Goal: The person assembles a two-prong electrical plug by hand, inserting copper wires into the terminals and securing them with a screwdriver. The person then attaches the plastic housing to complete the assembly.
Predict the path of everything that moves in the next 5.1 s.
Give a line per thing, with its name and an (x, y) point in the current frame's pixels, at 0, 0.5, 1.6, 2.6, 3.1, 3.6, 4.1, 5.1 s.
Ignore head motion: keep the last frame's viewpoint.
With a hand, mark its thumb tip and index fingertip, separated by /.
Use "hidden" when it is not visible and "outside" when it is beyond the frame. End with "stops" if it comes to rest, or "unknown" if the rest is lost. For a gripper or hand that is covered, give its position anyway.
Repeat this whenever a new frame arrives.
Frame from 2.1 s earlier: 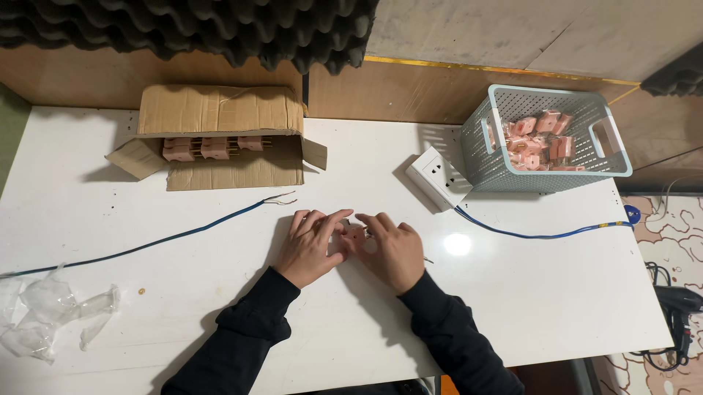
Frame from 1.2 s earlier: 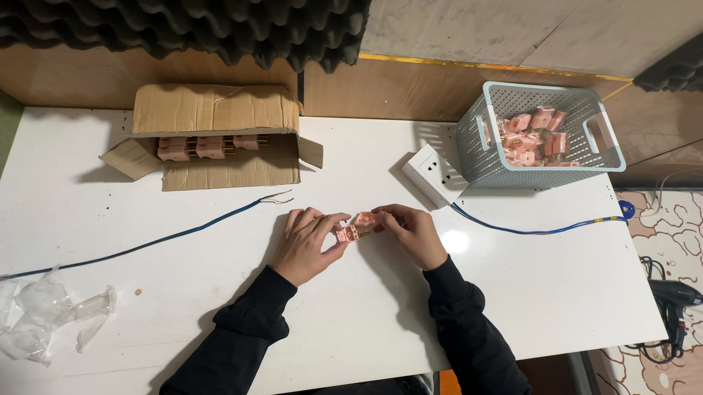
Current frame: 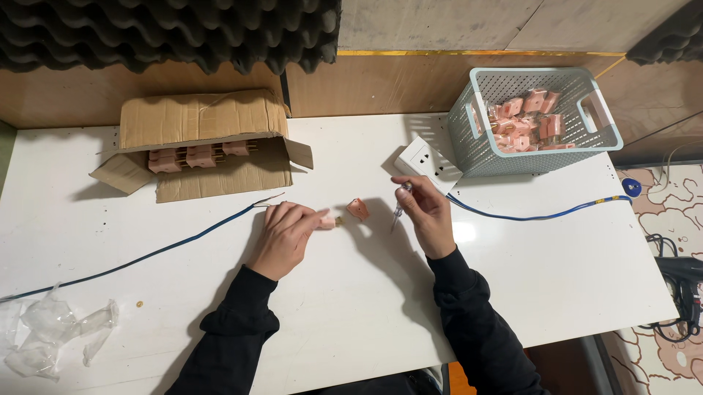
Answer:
pink plug body with brass prongs: (327, 222) (331, 237) (342, 245) (345, 244) stops
clear-handled screwdriver: (400, 205) (385, 205) (374, 225) (360, 237) (359, 236) (358, 237) (362, 238) (361, 232)
left hand: (311, 223)/(327, 215) (343, 250)/(342, 222) (346, 254)/(335, 245) (349, 252)/(337, 248) (352, 251)/(340, 245) (351, 254)/(340, 249) (353, 254)/(348, 244) (353, 253)/(349, 241)
right hand: (400, 190)/(396, 178) (398, 189)/(396, 180) (374, 227)/(375, 216) (354, 242)/(351, 227) (357, 238)/(351, 227) (363, 235)/(346, 227) (360, 243)/(355, 224) (360, 238)/(356, 217)

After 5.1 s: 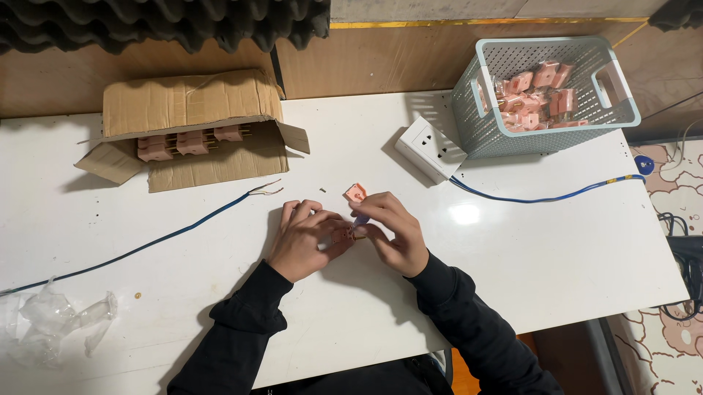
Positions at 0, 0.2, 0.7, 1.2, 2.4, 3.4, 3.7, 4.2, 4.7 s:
clear-handled screwdriver: (360, 221) (376, 206) (386, 195) (369, 211) (364, 218) stops
left hand: (353, 241)/(348, 228) (346, 236)/(341, 221) (324, 205)/(312, 184) (355, 249)/(346, 219) (355, 245)/(345, 226) stops
right hand: (359, 227)/(354, 205) (389, 204)/(389, 179) (395, 193)/(401, 169) (369, 216)/(373, 199) (363, 220)/(368, 206) (371, 219)/(360, 200) (375, 214)/(363, 197) (368, 220)/(363, 196) (361, 222)/(356, 200)

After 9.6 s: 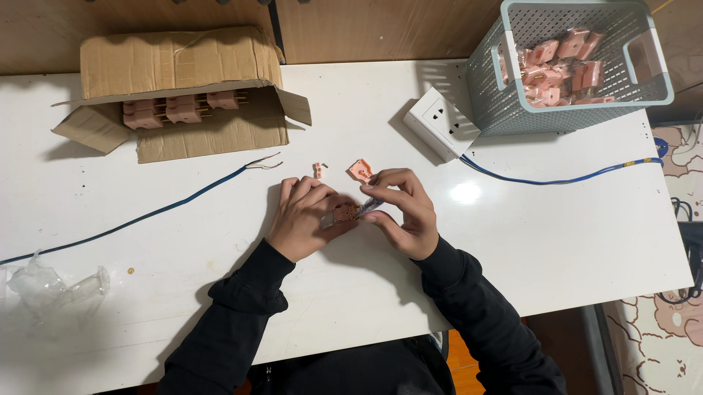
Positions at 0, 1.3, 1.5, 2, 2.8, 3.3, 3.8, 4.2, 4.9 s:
clear-handled screwdriver: (369, 205) (406, 151) (396, 158) stops
blue cable with stripped wire ends: (143, 217) (143, 217) (143, 217) (143, 217) (143, 217) (129, 225) (133, 242) (141, 234) (160, 238)
left hand: (359, 225)/(351, 204) (347, 222)/(339, 202) (347, 225)/(342, 209) (342, 222)/(342, 211) (325, 199)/(314, 182) (267, 170)/(261, 175) (307, 201)/(306, 205) (310, 204)/(309, 205) (339, 222)/(323, 217)
right hand: (368, 211)/(365, 187) (417, 161)/(423, 151) (398, 176)/(398, 164) (357, 219)/(356, 211) (368, 224)/(372, 214) (371, 198)/(366, 194) (330, 196)/(329, 191) (342, 201)/(339, 193) (353, 202)/(354, 200)

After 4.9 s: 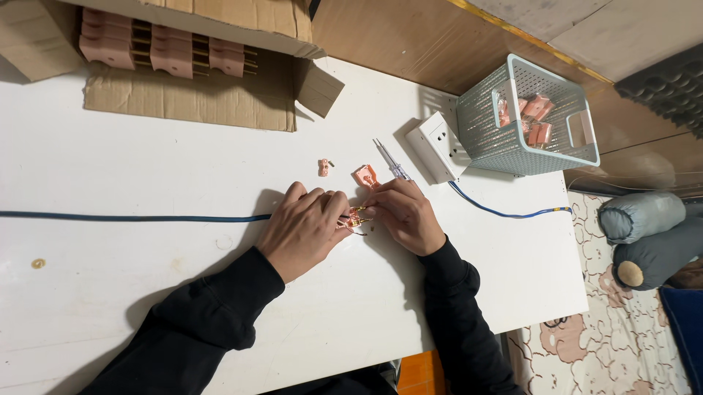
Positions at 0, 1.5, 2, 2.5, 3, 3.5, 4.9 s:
pink plug body with brass prongs: (351, 217) (362, 221) (365, 224) (367, 219) stops
blue cable with stripped wire ends: (121, 217) (115, 226) (123, 223) stops
left hand: (352, 227)/(341, 218) (350, 211)/(342, 220) (354, 216)/(344, 224) (370, 231)/(356, 211) (351, 227)/(361, 207) (351, 227)/(358, 213) (348, 224)/(359, 207)
right hand: (369, 207)/(369, 205) (375, 215)/(375, 208) (372, 217)/(371, 212) (369, 214)/(368, 209) (368, 214)/(364, 209) (369, 214)/(367, 211) (388, 202)/(384, 195)

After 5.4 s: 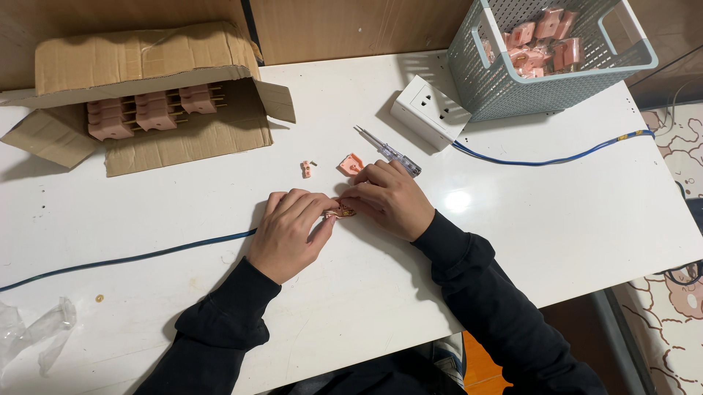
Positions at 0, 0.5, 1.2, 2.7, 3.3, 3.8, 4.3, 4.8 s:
clear-handled screwdriver: (391, 154) (394, 151) (367, 170) (349, 180) (350, 185) (355, 187) (359, 185) (353, 186)
left hand: (334, 218)/(336, 210) (332, 217)/(335, 210) (334, 217)/(331, 211) (337, 217)/(335, 207) (355, 220)/(340, 199) stops
right hand: (346, 201)/(347, 195) (402, 159)/(408, 151) (359, 180)/(367, 156) (347, 190)/(340, 162) (351, 185)/(337, 166) (353, 193)/(341, 169) (348, 192)/(346, 168) (360, 186)/(342, 169)

